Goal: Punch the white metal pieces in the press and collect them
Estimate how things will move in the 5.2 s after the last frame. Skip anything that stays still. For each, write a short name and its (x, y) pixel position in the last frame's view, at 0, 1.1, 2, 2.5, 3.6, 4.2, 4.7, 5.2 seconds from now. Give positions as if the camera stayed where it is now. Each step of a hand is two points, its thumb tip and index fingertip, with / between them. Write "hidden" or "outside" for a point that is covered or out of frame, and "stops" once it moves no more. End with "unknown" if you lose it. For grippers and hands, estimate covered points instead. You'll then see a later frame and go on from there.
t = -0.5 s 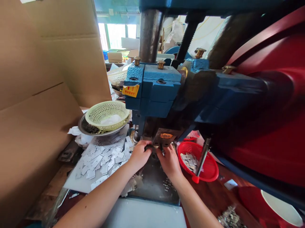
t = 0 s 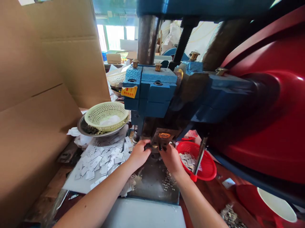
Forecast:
left hand: (150, 148)/(153, 142) (140, 170)/(144, 169) (145, 154)/(148, 153) (148, 147)/(149, 147) (147, 147)/(149, 147) (149, 146)/(149, 146) (149, 146)/(151, 144) (137, 146)/(140, 145)
right hand: (160, 146)/(159, 148) (160, 171)/(157, 167) (161, 159)/(156, 154) (163, 156)/(154, 149) (163, 155)/(154, 148) (162, 156)/(152, 149) (162, 155)/(151, 148) (197, 171)/(186, 164)

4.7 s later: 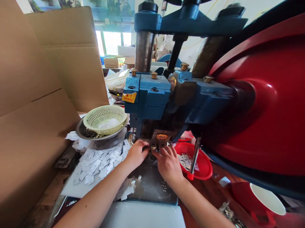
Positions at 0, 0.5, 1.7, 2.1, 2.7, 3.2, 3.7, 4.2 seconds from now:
white rectangular metal plate: hidden hidden hidden hidden (139, 171) (143, 171) (147, 170) (149, 170)
left hand: (148, 149)/(150, 146) (136, 149)/(139, 147) (132, 182)/(130, 184) (131, 170)/(130, 173) (133, 161)/(140, 163) (139, 163)/(144, 163) (143, 175)/(146, 160) (143, 173)/(144, 164)
right hand: (160, 157)/(150, 151) (194, 171)/(183, 165) (177, 175)/(174, 171) (166, 172)/(164, 174) (153, 149)/(152, 151) (150, 170)/(148, 169) (154, 167)/(151, 163) (158, 166)/(153, 162)

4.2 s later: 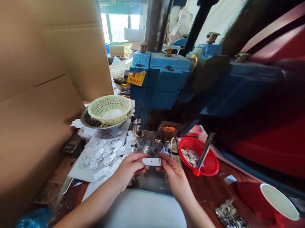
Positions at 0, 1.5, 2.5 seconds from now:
white rectangular metal plate: (152, 161) (128, 178) hidden
left hand: (146, 164)/(147, 155) (130, 168)/(134, 164) (139, 165)/(144, 159)

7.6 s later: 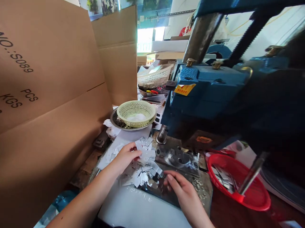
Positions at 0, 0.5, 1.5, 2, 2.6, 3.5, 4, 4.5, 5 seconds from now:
white rectangular metal plate: hidden (155, 195) (178, 150) (180, 150) (182, 154) stops
small metal hanger tab: hidden hidden hidden hidden hidden (171, 184) (173, 152) (177, 152) hidden
left hand: (142, 151)/(142, 151) (161, 186)/(161, 184) (176, 152)/(178, 147) (175, 151)/(182, 146) (166, 194)/(168, 189) (168, 184)/(176, 182) (173, 149)/(174, 146) (175, 149)/(176, 149) (174, 150)/(175, 150)
right hand: (167, 174)/(162, 172) (180, 173)/(179, 183) (185, 153)/(184, 152) (183, 152)/(181, 149) (197, 181)/(193, 178) (188, 157)/(186, 158) (181, 161)/(180, 154) (186, 160)/(182, 154) (181, 161)/(179, 154)

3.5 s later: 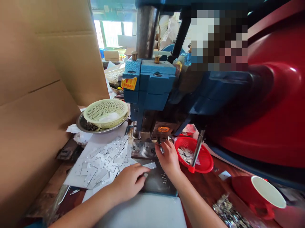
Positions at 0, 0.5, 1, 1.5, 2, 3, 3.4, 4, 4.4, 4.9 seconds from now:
white rectangular metal plate: (150, 166) (150, 166) (150, 166) (150, 166) (150, 166) (153, 172) (149, 168) (145, 160) (151, 151) (151, 148)
small metal hanger tab: (145, 175) (145, 145) (149, 144) hidden hidden hidden hidden hidden hidden hidden
left hand: (143, 176)/(150, 172) (144, 142)/(146, 139) (147, 141)/(148, 142) (147, 143)/(148, 142) (136, 145)/(137, 146) (149, 173)/(154, 168) (148, 175)/(153, 163) (147, 164)/(145, 163) (139, 155)/(146, 148) (140, 152)/(151, 145)
right hand: (158, 146)/(156, 147) (153, 151)/(152, 145) (156, 150)/(153, 145) (152, 152)/(151, 145) unknown

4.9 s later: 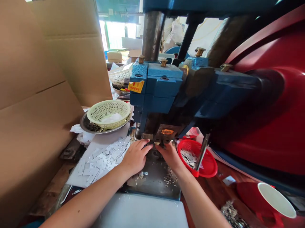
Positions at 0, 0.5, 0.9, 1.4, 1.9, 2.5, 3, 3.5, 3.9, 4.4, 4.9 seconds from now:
left hand: (142, 154)/(153, 147) (139, 162)/(146, 160) (139, 185)/(141, 183) (143, 162)/(145, 163) (147, 146)/(149, 146) (150, 143)/(151, 143) (150, 144)/(151, 142) (133, 146)/(135, 144) (131, 170)/(132, 163) (134, 162)/(135, 166) (144, 164)/(144, 155)
right hand: (157, 144)/(155, 141) (165, 152)/(163, 151) (170, 164)/(167, 161) (165, 154)/(163, 155) (155, 151)/(153, 148) (157, 152)/(156, 147) (155, 152)/(154, 147) (196, 172)/(187, 162) (164, 150)/(164, 147) (182, 163)/(182, 160) (163, 157)/(160, 157)

